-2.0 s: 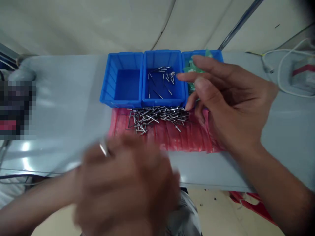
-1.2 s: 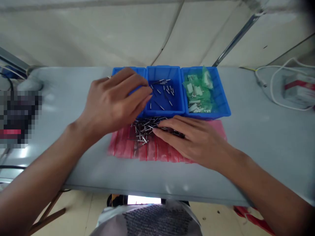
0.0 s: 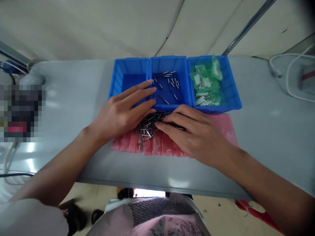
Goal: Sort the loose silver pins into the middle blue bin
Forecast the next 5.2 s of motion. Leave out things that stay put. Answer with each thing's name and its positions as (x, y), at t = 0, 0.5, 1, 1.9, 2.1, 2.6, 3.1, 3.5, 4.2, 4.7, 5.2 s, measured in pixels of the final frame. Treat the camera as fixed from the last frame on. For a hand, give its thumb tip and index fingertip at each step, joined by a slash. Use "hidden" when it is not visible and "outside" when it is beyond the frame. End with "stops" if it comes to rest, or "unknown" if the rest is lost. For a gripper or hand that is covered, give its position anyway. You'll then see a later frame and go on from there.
silver pin: hidden hidden hidden hidden hidden hidden hidden hidden (169, 114) (168, 119) (166, 94)
left hand: (151, 112)/(157, 106) (157, 120)/(161, 112) (153, 116)/(155, 107) (152, 113)/(157, 107) (152, 113)/(159, 105) (148, 109)/(158, 103) (149, 110)/(157, 106) (150, 111)/(158, 105) (157, 117)/(159, 113) (158, 123)/(158, 118) (150, 109)/(156, 100)
right hand: (169, 130)/(159, 126) (178, 119)/(174, 116) (179, 115)/(176, 112) (183, 115)/(183, 108) (180, 124)/(176, 114) (176, 126)/(167, 125) (175, 126)/(167, 123) (173, 125)/(166, 122) (181, 119)/(177, 116) (179, 121)/(178, 115) (192, 109)/(185, 90)

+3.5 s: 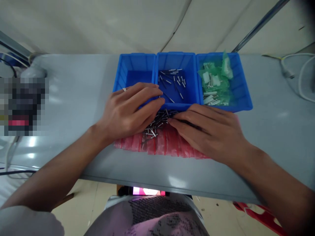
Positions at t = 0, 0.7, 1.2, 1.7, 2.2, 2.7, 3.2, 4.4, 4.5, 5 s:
silver pin: hidden (175, 113) (174, 118) (174, 92) hidden hidden hidden hidden hidden hidden
left hand: (155, 109)/(164, 104) (162, 116)/(165, 112) (163, 122)/(164, 117) (156, 107)/(163, 98) (156, 109)/(162, 104) (161, 119)/(165, 114) (164, 121)/(159, 112) (164, 119)/(164, 108) (165, 119)/(165, 110) (166, 122)/(163, 109)
right hand: (178, 125)/(171, 121) (189, 118)/(185, 116) (186, 120)/(187, 115) (202, 108)/(197, 88) (178, 131)/(167, 127) (186, 121)/(184, 115) (187, 114)/(188, 106) (189, 118)/(189, 112) (186, 119)/(189, 111) (188, 117)/(189, 108)

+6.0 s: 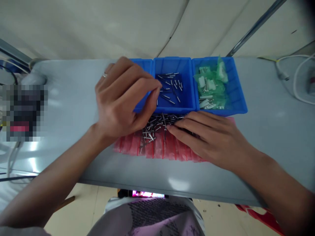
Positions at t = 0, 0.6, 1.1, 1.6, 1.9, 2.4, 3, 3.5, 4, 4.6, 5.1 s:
silver pin: hidden hidden hidden (175, 127) (170, 124) (171, 118) (168, 117) hidden hidden hidden hidden
left hand: (158, 96)/(162, 93) (169, 113)/(173, 108) (155, 115)/(161, 111) (163, 132)/(167, 128) (160, 124)/(159, 120) (156, 120)/(155, 118) (157, 119)/(157, 109) (150, 106)/(155, 100) (153, 113)/(159, 105) (153, 115)/(160, 105) (152, 112)/(159, 102)
right hand: (181, 131)/(173, 130) (179, 128)/(172, 126) (182, 130)/(172, 123) (182, 132)/(175, 127) (183, 129)/(180, 126) (186, 124)/(184, 115) (188, 121)/(186, 115) (180, 133)/(167, 128) (199, 118)/(193, 109) (196, 111)/(193, 109) (180, 133)/(167, 129)

